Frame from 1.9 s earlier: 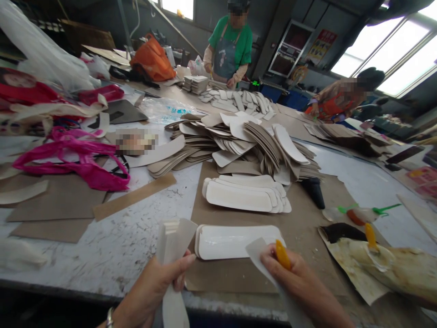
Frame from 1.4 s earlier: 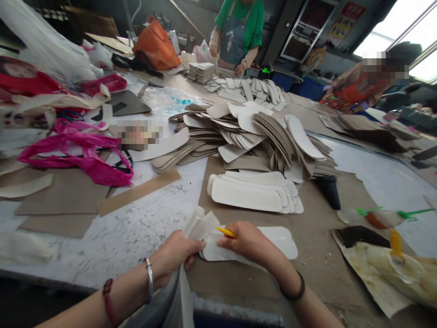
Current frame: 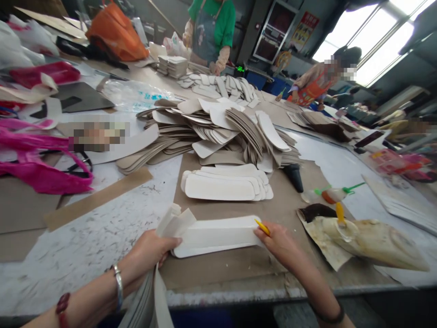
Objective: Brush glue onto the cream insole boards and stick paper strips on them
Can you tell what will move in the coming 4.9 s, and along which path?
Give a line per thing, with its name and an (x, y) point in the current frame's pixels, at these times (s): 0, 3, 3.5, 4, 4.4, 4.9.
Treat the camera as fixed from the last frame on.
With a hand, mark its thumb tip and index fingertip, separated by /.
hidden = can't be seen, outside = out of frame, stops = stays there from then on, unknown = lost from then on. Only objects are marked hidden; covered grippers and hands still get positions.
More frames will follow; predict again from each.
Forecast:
yellow-handled glue brush: (264, 229) (286, 237) (293, 249) (288, 248) (289, 247) (282, 250)
bundle of paper strips: (160, 253) hidden hidden hidden (147, 251) (154, 239)
single paper strip: (218, 237) (241, 230) (218, 246) (218, 241) (226, 239) (217, 236)
cream insole board: (218, 236) (255, 229) (226, 248) (222, 243) (226, 244) (221, 239)
right hand: (259, 228)/(259, 234) (269, 229)/(273, 240) (275, 232)/(272, 243) (274, 230)/(271, 238) (269, 230)/(269, 238) (266, 232)/(269, 244)

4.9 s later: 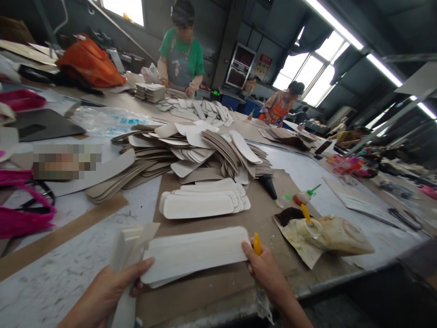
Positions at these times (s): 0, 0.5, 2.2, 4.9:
yellow-handled glue brush: (257, 255) (258, 254) (254, 196) hidden
single paper strip: (196, 253) (203, 253) (215, 191) (201, 196)
cream insole board: (196, 254) (203, 253) (215, 191) (201, 196)
left hand: (155, 258)/(144, 273) (158, 253)/(151, 265) unknown
right hand: (241, 240)/(247, 252) (240, 245)/(247, 255) (248, 193)/(250, 200) unknown

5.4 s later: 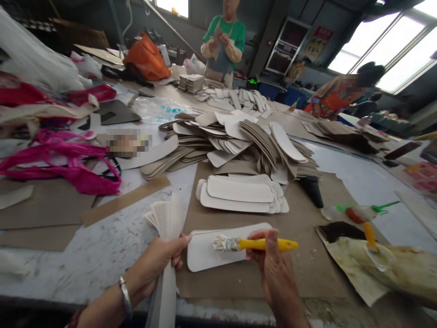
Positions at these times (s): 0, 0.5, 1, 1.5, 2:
yellow-handled glue brush: (255, 244) (229, 246) (287, 254) (267, 258) (235, 256)
left hand: (195, 234)/(188, 245) (192, 252)/(186, 265) (189, 250)/(180, 270) (187, 251)/(180, 276) (186, 255)/(180, 274)
right hand: (272, 231)/(253, 239) (223, 236)/(225, 244) (279, 244)/(280, 245) (258, 258)/(257, 248) (228, 251)/(225, 255)

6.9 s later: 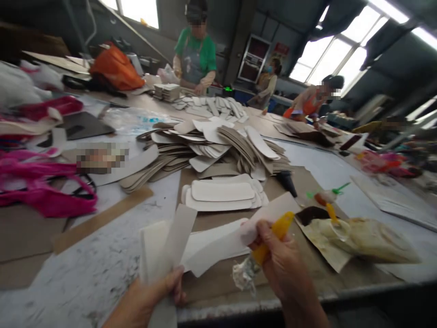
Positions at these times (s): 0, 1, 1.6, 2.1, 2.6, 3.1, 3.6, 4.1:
yellow-handled glue brush: (264, 249) (202, 236) (202, 238) (251, 238) (247, 231) (245, 228) (252, 221) (263, 226)
bundle of paper strips: hidden (151, 266) (153, 262) (154, 258) (154, 255) (156, 252) (155, 255) (145, 265)
single paper strip: (268, 218) (211, 247) (214, 248) (209, 250) (208, 244) (208, 244) (210, 243) (212, 244)
right hand: (260, 220)/(255, 222) (198, 247)/(207, 247) (200, 250)/(207, 251) (247, 237)/(250, 241) (247, 231)/(247, 233) (241, 228)/(246, 231) (249, 222)/(249, 224) (254, 219)/(252, 220)

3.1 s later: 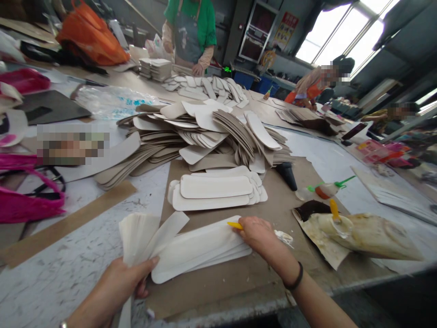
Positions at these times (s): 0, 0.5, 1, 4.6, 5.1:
yellow-handled glue brush: (240, 227) (249, 220) (261, 228) (255, 250) (249, 249)
bundle of paper strips: (135, 262) (132, 267) (117, 283) (129, 264) (124, 279)
cream insole board: (198, 249) (199, 250) (197, 257) (197, 265) (196, 262)
single paper strip: (198, 247) (200, 247) (201, 252) (199, 258) (199, 257)
left hand: (163, 254)/(143, 283) (159, 255)/(145, 287) (147, 262)/(137, 290) (154, 264)/(138, 293) (157, 265)/(148, 277)
right hand: (236, 227)/(241, 230) (245, 221)/(245, 222) (251, 221)/(249, 220) (250, 247)/(247, 240) (249, 243)/(244, 236)

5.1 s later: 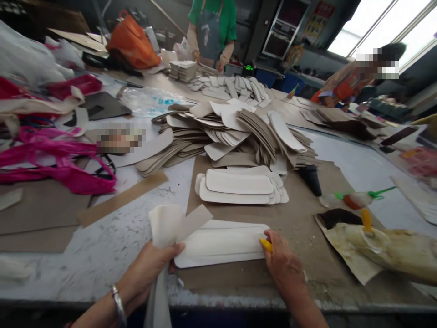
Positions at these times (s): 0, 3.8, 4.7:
yellow-handled glue brush: (268, 246) (288, 272) (236, 243)
bundle of paper strips: (163, 251) (158, 258) (163, 255)
left hand: (188, 244)/(179, 253) (184, 246)/(184, 249) (188, 247)/(187, 244)
right hand: (268, 241)/(263, 233) (271, 247)/(268, 256) (235, 231)/(234, 235)

